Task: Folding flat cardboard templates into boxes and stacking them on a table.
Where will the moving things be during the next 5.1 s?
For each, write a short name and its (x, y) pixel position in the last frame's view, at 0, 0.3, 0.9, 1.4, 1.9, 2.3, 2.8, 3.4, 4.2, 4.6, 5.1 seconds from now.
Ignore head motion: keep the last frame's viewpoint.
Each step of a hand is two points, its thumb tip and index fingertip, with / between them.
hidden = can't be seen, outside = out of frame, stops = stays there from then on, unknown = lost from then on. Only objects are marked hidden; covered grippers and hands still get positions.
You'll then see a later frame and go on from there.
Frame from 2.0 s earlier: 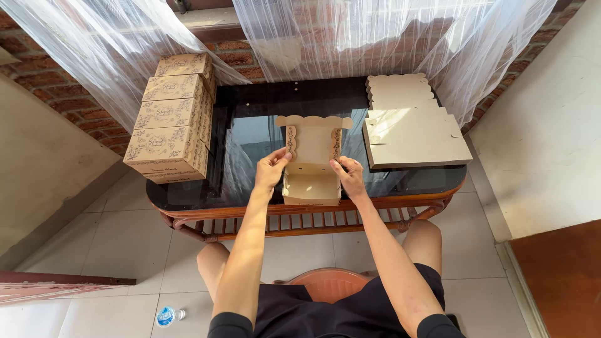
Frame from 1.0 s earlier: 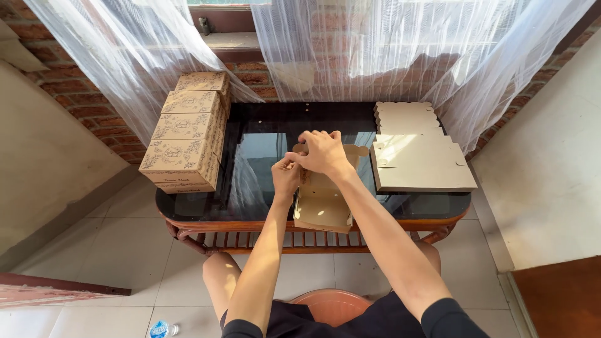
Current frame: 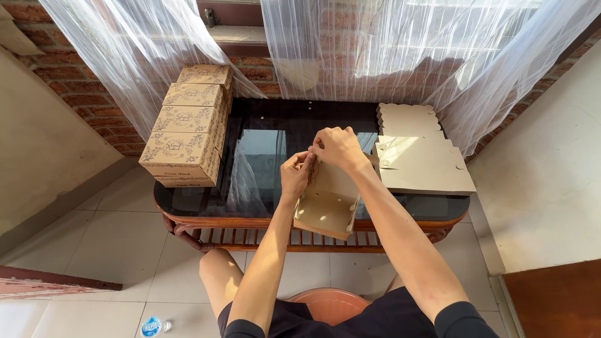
brown cardboard box with scalloped lid: (328, 192) (328, 191) (332, 186) (334, 183) (333, 182) (333, 181) (332, 181) (331, 187) stops
left hand: (314, 154)/(315, 154) (313, 154)/(313, 152) (313, 173)/(311, 171) (309, 179)/(309, 177) (309, 179)/(306, 177) (355, 184)/(367, 178) (368, 179)/(367, 181) (366, 163)/(367, 165) (350, 161)/(363, 161) (368, 180)/(364, 174) (357, 172)/(357, 170)
right hand: (315, 148)/(318, 150) (315, 150)/(318, 151) (313, 149)/(317, 148) (352, 122)/(347, 119) (357, 183)/(352, 182) (355, 185)/(353, 186) (356, 189)/(357, 189) stops

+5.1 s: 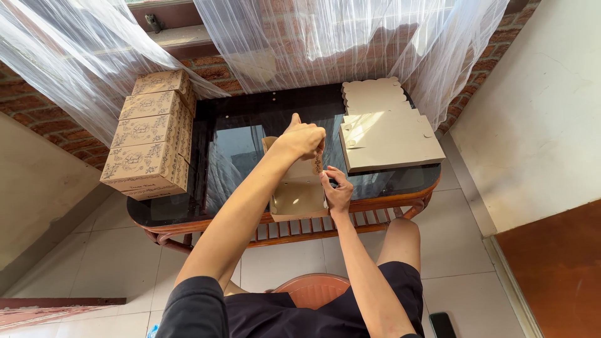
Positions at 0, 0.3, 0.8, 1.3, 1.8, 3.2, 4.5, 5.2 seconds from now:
brown cardboard box with scalloped lid: (298, 177) (295, 176) (296, 177) (292, 179) (293, 182) (291, 187) (298, 177) (296, 179)
left hand: (318, 156)/(317, 154) (310, 144)/(311, 151) (284, 151)/(258, 133) (264, 154)/(260, 140) (255, 157)/(265, 158) (264, 165)/(265, 165) (314, 165)/(325, 150) (321, 157)/(330, 158)
right hand: (320, 174)/(322, 172) (320, 174)/(322, 173) (321, 174)/(323, 172) (310, 148)/(317, 131) (325, 144)/(314, 146) (319, 161)/(321, 163) (328, 163)/(325, 147) (331, 159)/(329, 160)

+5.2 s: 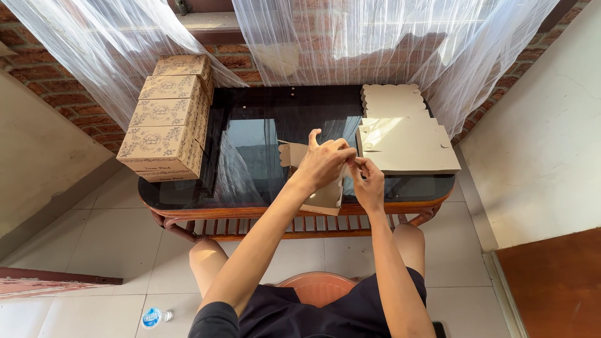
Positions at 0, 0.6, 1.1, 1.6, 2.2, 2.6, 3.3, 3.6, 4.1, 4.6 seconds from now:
brown cardboard box with scalloped lid: (315, 177) (312, 177) (310, 175) (306, 174) (303, 174) stops
left hand: (341, 157)/(351, 159) (344, 161)/(348, 151) (346, 164)/(343, 161) (344, 166)/(345, 166) (339, 164)/(339, 168) (335, 165)/(335, 168) (338, 166)/(336, 169) stops
right hand: (353, 161)/(350, 162) (355, 162)/(358, 160) (350, 165)/(354, 165) (345, 168)/(345, 163) (349, 164)/(343, 165) (350, 163)/(344, 163) (342, 164)/(339, 165) stops

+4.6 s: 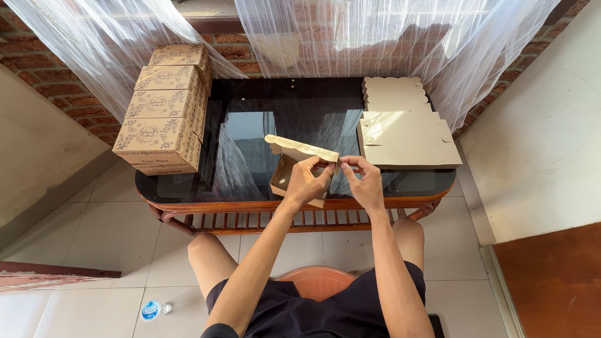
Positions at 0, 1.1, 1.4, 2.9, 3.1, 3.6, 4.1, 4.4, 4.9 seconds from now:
brown cardboard box with scalloped lid: (300, 169) (298, 176) (303, 177) (312, 180) (314, 180) (315, 178) (320, 175) (322, 175) (318, 159)
left hand: (338, 165)/(337, 167) (337, 160)/(336, 171) (338, 166)/(332, 181) (284, 167)/(278, 160) (285, 165)/(284, 163) (281, 167)/(284, 160) (281, 161)/(287, 158) (286, 161)/(287, 159) (287, 165)/(290, 166)
right hand: (341, 164)/(340, 162) (338, 163)/(338, 161) (343, 163)/(341, 161) (327, 176)/(330, 179) (289, 176)/(296, 176) (282, 164)/(284, 165) (294, 165)/(291, 167) (297, 166)/(299, 169) (295, 166)/(295, 165)

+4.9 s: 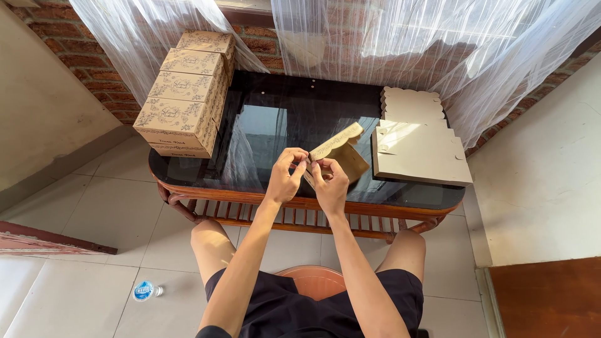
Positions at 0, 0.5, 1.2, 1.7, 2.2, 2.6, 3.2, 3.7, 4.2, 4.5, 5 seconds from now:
brown cardboard box with scalloped lid: (337, 160) (339, 179) (337, 176) (337, 177) (337, 177) (338, 176) (339, 166) (340, 170) (340, 170) stops

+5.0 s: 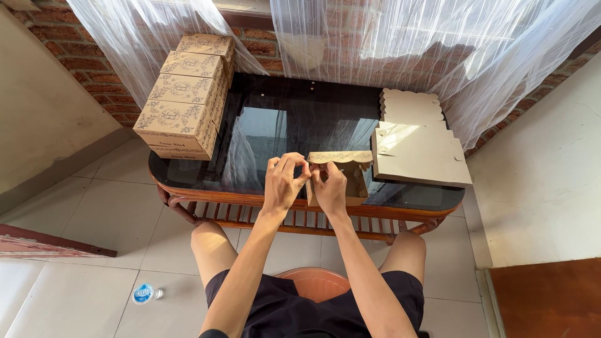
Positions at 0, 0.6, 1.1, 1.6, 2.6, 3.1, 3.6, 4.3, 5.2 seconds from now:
brown cardboard box with scalloped lid: (339, 177) (337, 179) (330, 186) (332, 182) (331, 179) (331, 182) (333, 177) (332, 170) (332, 169)
left hand: (305, 165)/(305, 166) (305, 166)/(304, 167) (304, 163)/(303, 160) (299, 165)/(308, 153) (306, 191)/(310, 168) (313, 196)/(309, 165) (314, 196)/(309, 162) (313, 193)/(300, 151) (309, 184)/(305, 159)
right hand: (314, 167)/(312, 169) (318, 171)/(317, 171) (358, 169)/(369, 157) (361, 171)/(354, 161) (367, 176)/(359, 155) (363, 169)/(359, 150) (366, 172)/(365, 149) (366, 158)/(368, 139) (368, 153)/(358, 143)

